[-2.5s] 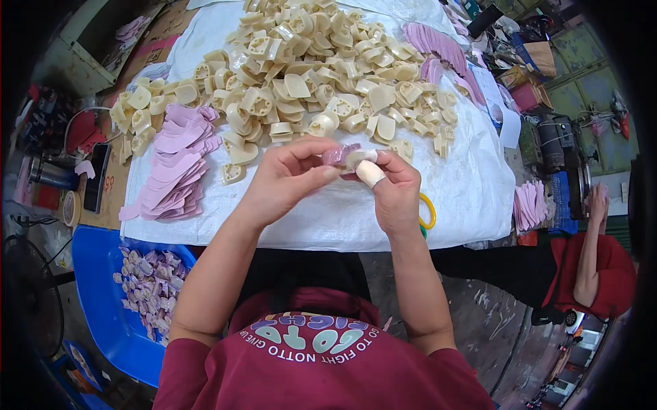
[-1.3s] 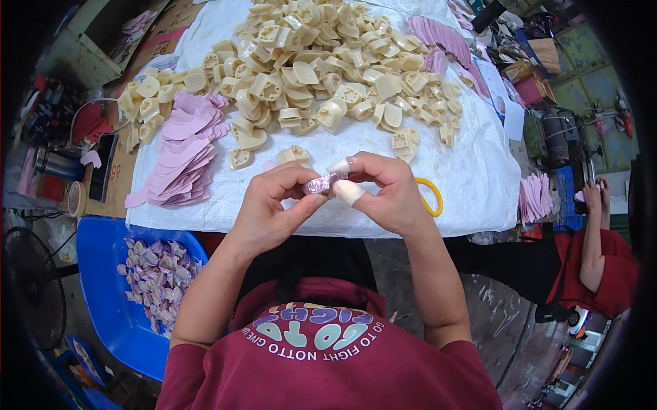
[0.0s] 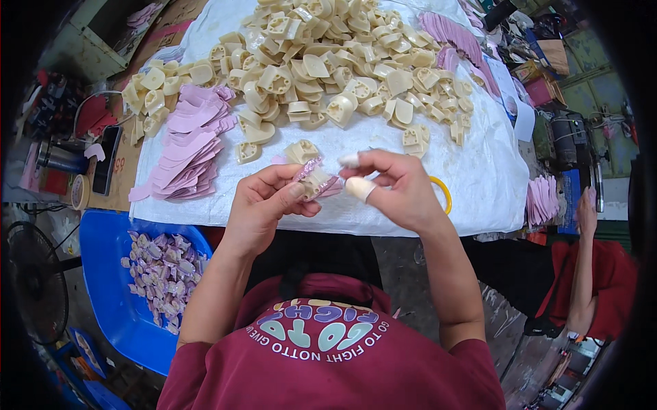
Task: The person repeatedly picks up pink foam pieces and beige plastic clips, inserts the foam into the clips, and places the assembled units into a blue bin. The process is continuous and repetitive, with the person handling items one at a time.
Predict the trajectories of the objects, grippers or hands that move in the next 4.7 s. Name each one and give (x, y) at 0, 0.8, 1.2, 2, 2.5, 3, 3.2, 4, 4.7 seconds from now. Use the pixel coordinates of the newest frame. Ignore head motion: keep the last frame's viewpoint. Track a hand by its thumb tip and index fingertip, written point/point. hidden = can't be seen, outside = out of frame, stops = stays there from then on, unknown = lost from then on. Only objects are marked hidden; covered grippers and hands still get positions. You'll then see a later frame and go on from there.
beige plastic clip wrapped in glittery pink strip: (316, 181) (326, 186) (257, 205) hidden hidden hidden hidden hidden hidden
beige plastic clip: (302, 152) (302, 152) (302, 152) (302, 152) (302, 152) (302, 152) (302, 152) (302, 152) (285, 185)
curved pink foam strip: (279, 161) (279, 161) (279, 161) (285, 182) (301, 190) (306, 184) (292, 192) (238, 182) (267, 126)
left hand: (299, 187)/(309, 171) (307, 187)/(323, 180) (258, 218)/(254, 201) (312, 229)/(312, 212) (309, 223)/(311, 209) (317, 202)/(311, 194) (307, 184)/(310, 191) (244, 173)/(261, 165) (268, 125)/(298, 129)
right hand: (352, 187)/(344, 167) (343, 190)/(340, 186) (343, 188)/(349, 161) (322, 188)/(324, 182) (341, 188)/(345, 179) (333, 192)/(330, 184) (323, 198)/(304, 183) (373, 195)/(362, 183) (295, 205)/(293, 172)

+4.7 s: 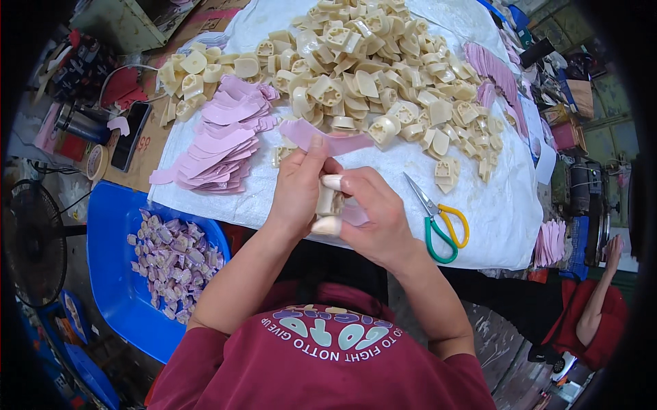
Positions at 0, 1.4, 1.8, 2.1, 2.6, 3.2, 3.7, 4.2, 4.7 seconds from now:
beige plastic clip: (328, 201) (375, 188) (349, 229) (354, 231) (358, 214) (352, 224) (346, 239) (348, 224) (350, 223)
curved pink foam strip: (324, 140) (331, 203) (338, 205) (332, 211) (346, 211) (345, 219) (334, 251) (342, 243) (346, 244)
left hand: (317, 136)/(343, 144) (335, 188)/(359, 180) (320, 184)/(342, 172) (320, 196)/(351, 182) (331, 199)/(346, 193) (338, 216)/(340, 219) (340, 237)/(342, 234) (334, 216)/(344, 210) (340, 221)/(342, 215)
right hand: (330, 219)/(335, 187) (386, 196)/(378, 173) (364, 232)/(377, 224) (366, 237)/(383, 236) (373, 226)/(384, 221) (371, 236)/(374, 225) (356, 243)/(364, 235) (354, 229)/(363, 222) (356, 229)/(368, 220)

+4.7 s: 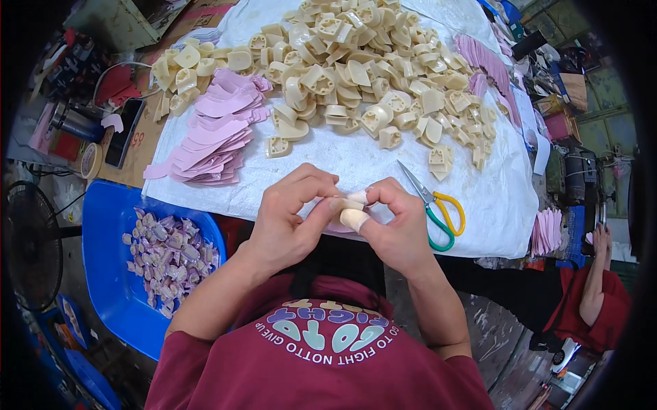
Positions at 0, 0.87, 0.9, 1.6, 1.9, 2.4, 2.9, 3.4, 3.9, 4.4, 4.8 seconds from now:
beige plastic clip: (344, 208) (349, 208) (348, 206) (359, 215) (351, 211) (346, 208) (329, 209) (328, 205) (332, 203) (329, 204) (335, 205)
curved pink foam strip: (340, 225) (355, 217) (355, 215) (355, 227) (347, 222) (350, 205) (322, 226) (325, 216) (329, 210) (337, 203) (334, 195)
left hand: (334, 208)/(335, 202) (334, 225)/(342, 218) (334, 221)/(342, 214) (350, 217)/(345, 209) (346, 215)/(340, 209) (339, 209)/(336, 189) (306, 185)/(331, 165) (317, 178)/(318, 149) (323, 176)/(326, 143) (323, 180)/(333, 151) (319, 197)/(335, 161)
right hand: (350, 216)/(362, 206) (366, 229)/(358, 210) (364, 229)/(357, 209) (375, 222)/(363, 204) (356, 220)/(357, 207) (358, 211)/(361, 206) (335, 217)/(332, 175) (336, 202)/(321, 181) (336, 207)/(320, 184) (323, 227)/(333, 183) (328, 228)/(341, 188)

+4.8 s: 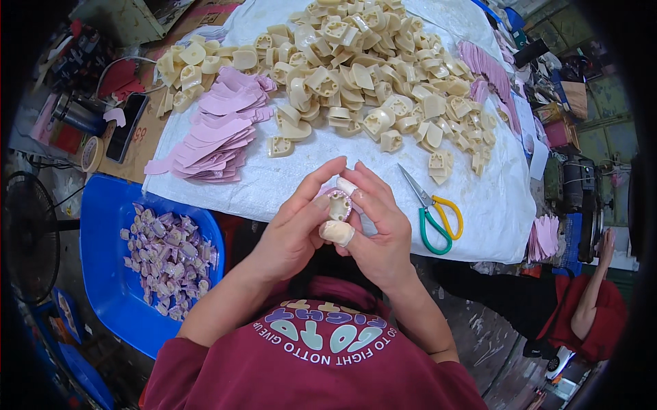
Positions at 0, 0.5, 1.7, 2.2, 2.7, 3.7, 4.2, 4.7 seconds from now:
beige plastic clip: (338, 206) (343, 211) (350, 217) (346, 224) (356, 208) (344, 187) (324, 198) hidden
curved pink foam strip: (337, 196) (331, 210) (342, 227) (339, 234) (354, 211) (343, 178) (326, 191) hidden
curved pink foam strip: (363, 197) (363, 197) (363, 197) (363, 197) (363, 197) (363, 197) (363, 197) (336, 200)
left hand: (323, 197)/(338, 163) (326, 213)/(336, 159) (335, 234)/(366, 173) (339, 244)/(347, 213) (361, 222)/(343, 198) (342, 196)/(344, 166) (307, 162)/(335, 192) (150, 234)/(136, 218)
right hand: (330, 228)/(344, 190) (337, 234)/(342, 191) (368, 199)/(351, 200) (364, 215)/(358, 209) (382, 187)/(365, 183) (351, 200)/(352, 163) (323, 206)/(329, 176) (355, 216)/(356, 201)

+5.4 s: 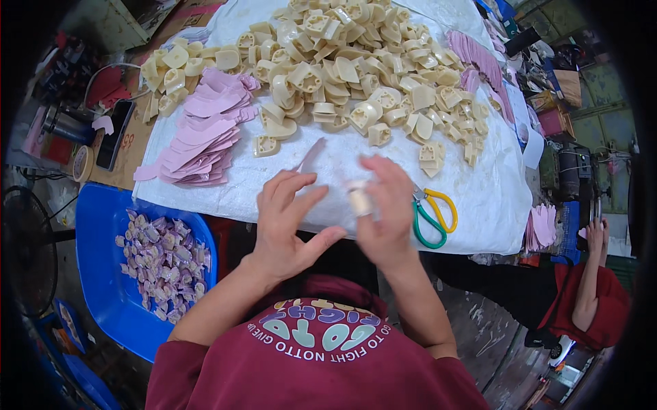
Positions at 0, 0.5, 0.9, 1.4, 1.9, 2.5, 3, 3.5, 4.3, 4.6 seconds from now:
beige plastic clip: (379, 134) (385, 136) (300, 212) (327, 205) (326, 208) (326, 195) (325, 206) (324, 203) (304, 207) (326, 230)
curved pink foam strip: (309, 157) (282, 155) (319, 148) (310, 175) (299, 185) (311, 185) (312, 212) (319, 222) (331, 210) (347, 214)
left hand: (327, 219)/(323, 188) (250, 148)/(272, 137) (290, 141)/(314, 133) (291, 156)/(307, 148) (286, 166)/(318, 156) (303, 180)/(323, 179) (317, 203)/(323, 200) (313, 203)/(325, 190) (298, 216)/(296, 208) (316, 244)/(320, 234)
right hand: (367, 195)/(366, 182) (378, 148)/(397, 128) (310, 224)/(304, 193) (339, 213)/(355, 190) (343, 212)/(359, 200) (347, 210)/(352, 196) (350, 214)/(346, 203) (335, 205)/(343, 199) (332, 234)/(349, 180) (372, 220)/(355, 194)

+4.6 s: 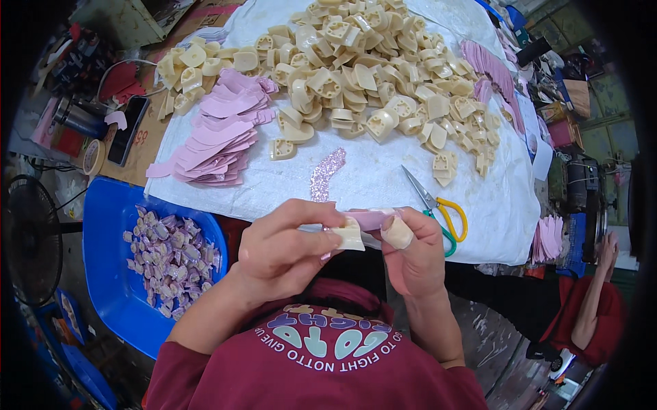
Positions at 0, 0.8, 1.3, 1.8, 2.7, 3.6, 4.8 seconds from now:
beige plastic clip: (348, 234) (349, 207) (347, 211) (342, 210) (332, 195) (328, 205) (345, 206)
curved pink foam strip: (366, 219) (359, 209) (359, 219) (340, 224) (322, 216) (329, 219) (335, 203)
left hand: (331, 248)/(338, 238) (341, 217)/(343, 212) (341, 212)/(342, 207) (342, 214)/(336, 210) (321, 185)/(338, 151) (325, 170)/(322, 148) (342, 221)/(315, 142)
right hand: (387, 227)/(371, 200) (359, 222)/(366, 203) (358, 227)/(361, 204) (355, 219)/(355, 208) (349, 205)/(347, 162) (332, 212)/(323, 179) (346, 219)/(331, 178)

